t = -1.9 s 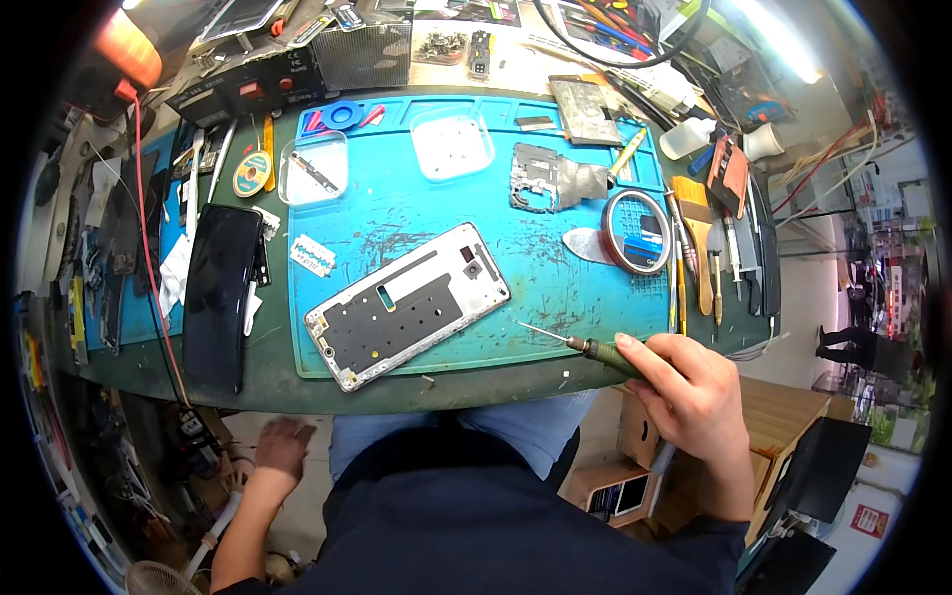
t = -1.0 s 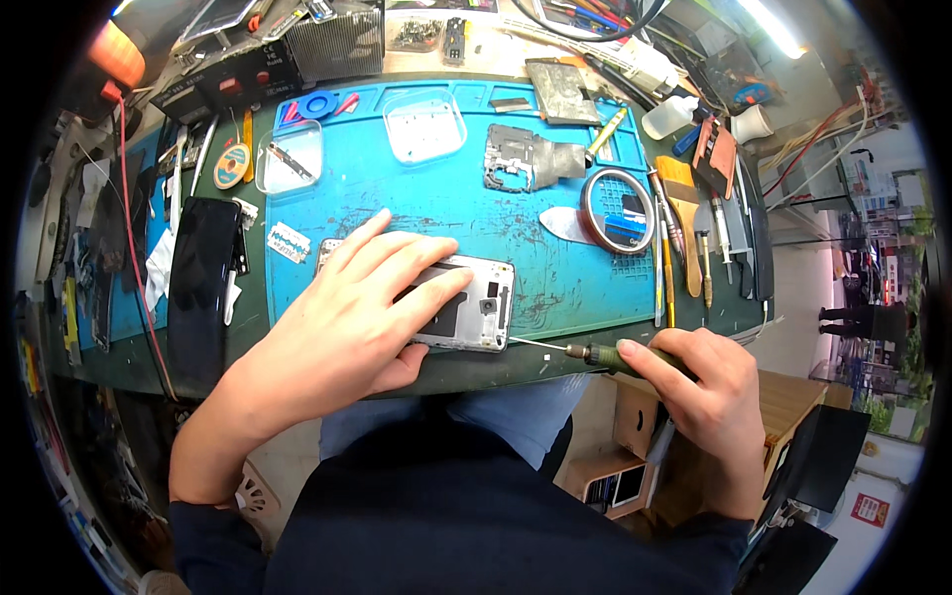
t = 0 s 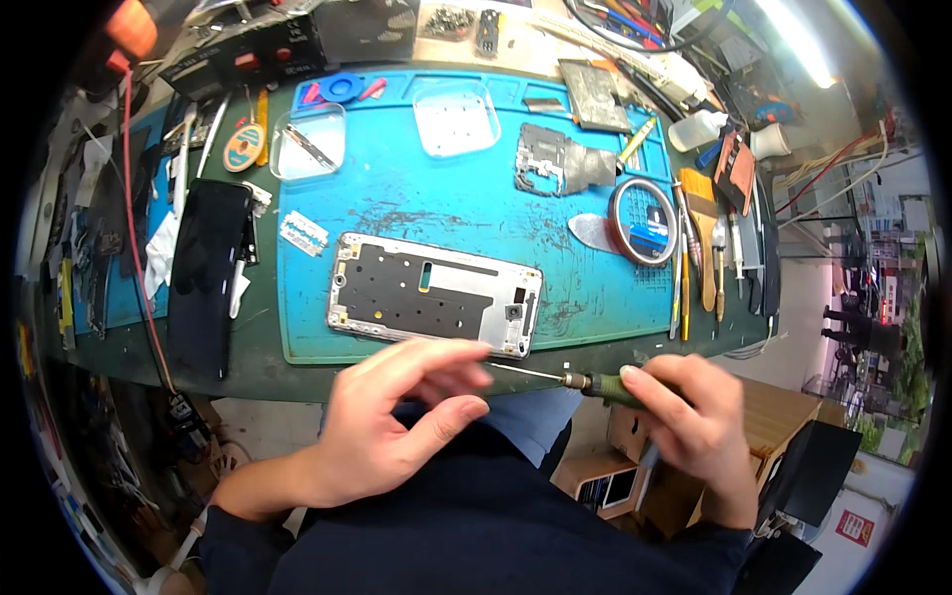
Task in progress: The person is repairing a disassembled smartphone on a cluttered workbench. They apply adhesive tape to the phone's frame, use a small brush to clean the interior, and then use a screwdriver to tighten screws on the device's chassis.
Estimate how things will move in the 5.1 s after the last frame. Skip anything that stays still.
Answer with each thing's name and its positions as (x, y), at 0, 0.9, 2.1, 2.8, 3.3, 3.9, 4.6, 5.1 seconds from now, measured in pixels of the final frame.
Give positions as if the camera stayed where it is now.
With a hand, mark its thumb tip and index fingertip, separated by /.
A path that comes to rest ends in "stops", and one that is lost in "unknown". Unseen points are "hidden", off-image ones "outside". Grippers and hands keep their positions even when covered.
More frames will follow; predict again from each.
green electric rotary tool: (610, 387) (502, 434) (500, 462) (596, 393) (605, 391) (594, 466) (619, 394) (602, 442)
left hand: (478, 410)/(482, 348) (424, 366)/(471, 360) (430, 385)/(475, 391) (399, 446)/(381, 458) (473, 398)/(468, 365) (462, 456)/(464, 458) (499, 445)/(512, 425) (469, 449)/(471, 441)
right hand: (636, 412)/(618, 374) (484, 458)/(505, 413) (517, 494)/(480, 436) (582, 433)/(604, 373) (657, 412)/(620, 379) (623, 487)/(594, 447) (653, 417)/(631, 380) (635, 438)/(599, 434)

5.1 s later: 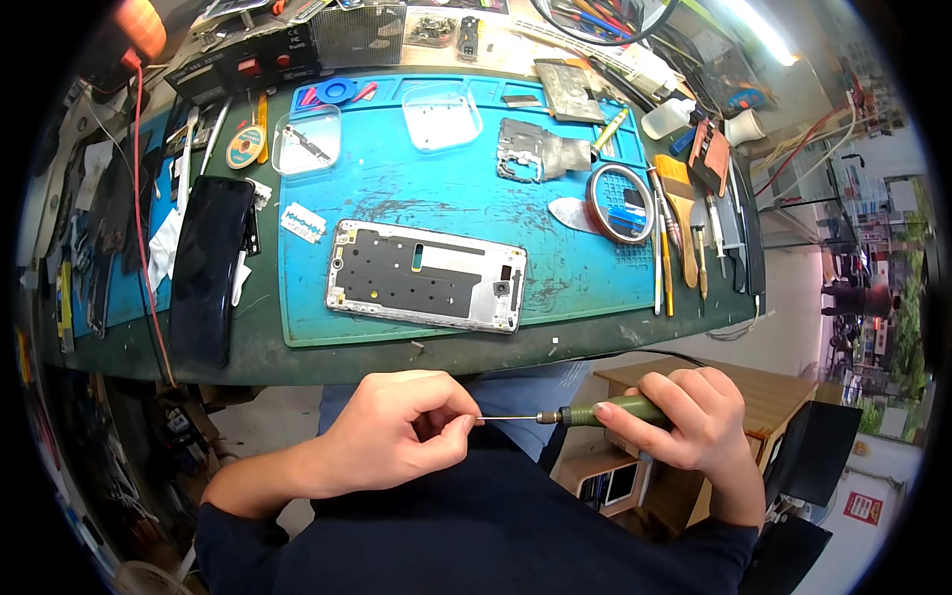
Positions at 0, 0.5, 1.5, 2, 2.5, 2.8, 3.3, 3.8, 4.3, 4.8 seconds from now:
green electric rotary tool: (595, 415) (611, 431) (627, 287) (627, 295) (626, 320) (623, 337) (623, 338) (624, 348) (620, 358) (618, 360)
left hand: (466, 428)/(467, 420) (405, 397)/(401, 397) (415, 360)/(437, 300) (417, 356)/(436, 300) unknown
right hand: (628, 412)/(591, 405) (647, 404)/(613, 425) (691, 309)/(654, 267) (697, 322)/(652, 271) (698, 345)/(646, 296) (694, 364)/(644, 316) (689, 366)/(644, 316) (685, 372)/(646, 326) (673, 385)/(639, 340) (677, 388)/(638, 345)

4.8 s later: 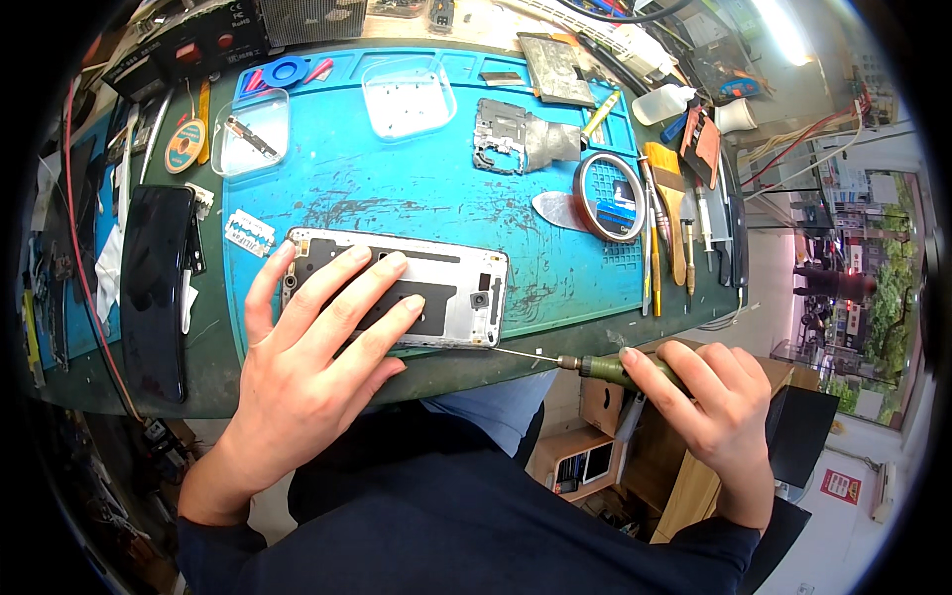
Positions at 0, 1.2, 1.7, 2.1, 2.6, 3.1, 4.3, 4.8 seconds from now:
silver and black phone frame: hidden (394, 288) (395, 289) (395, 287) (391, 295) (412, 295) (410, 306) (409, 304)
green electric rotary tool: (605, 367) (599, 368) (598, 367) (589, 364) (583, 369) (554, 408) (571, 348) (565, 348)
right hand: (666, 395)/(629, 355) (658, 398)/(625, 353) (651, 390)/(622, 350) (631, 383)/(607, 347) (583, 394)/(596, 351) (565, 431)/(571, 392) (634, 367)/(596, 333) (632, 365)/(596, 329)

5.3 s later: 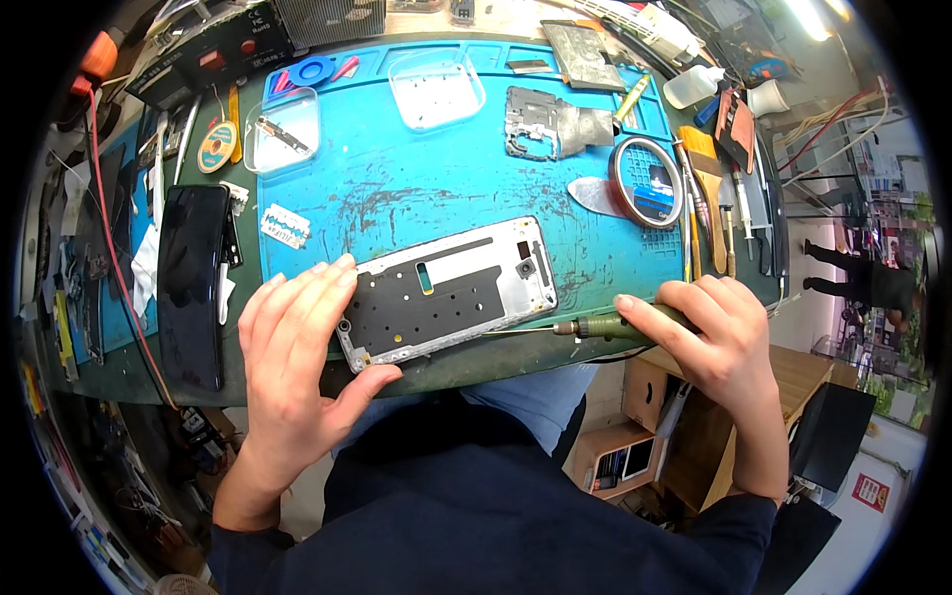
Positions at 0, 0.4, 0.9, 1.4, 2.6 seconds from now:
green electric rotary tool: (601, 326) (600, 327) (597, 330) (564, 337) (550, 347)
left hand: (390, 368)/(350, 276) (368, 359)/(350, 278) (336, 351)/(354, 279) stops
right hand: (666, 337)/(621, 300) (663, 335)/(627, 304) (659, 339)/(614, 306) (634, 343)/(581, 313) (618, 348)/(574, 324)

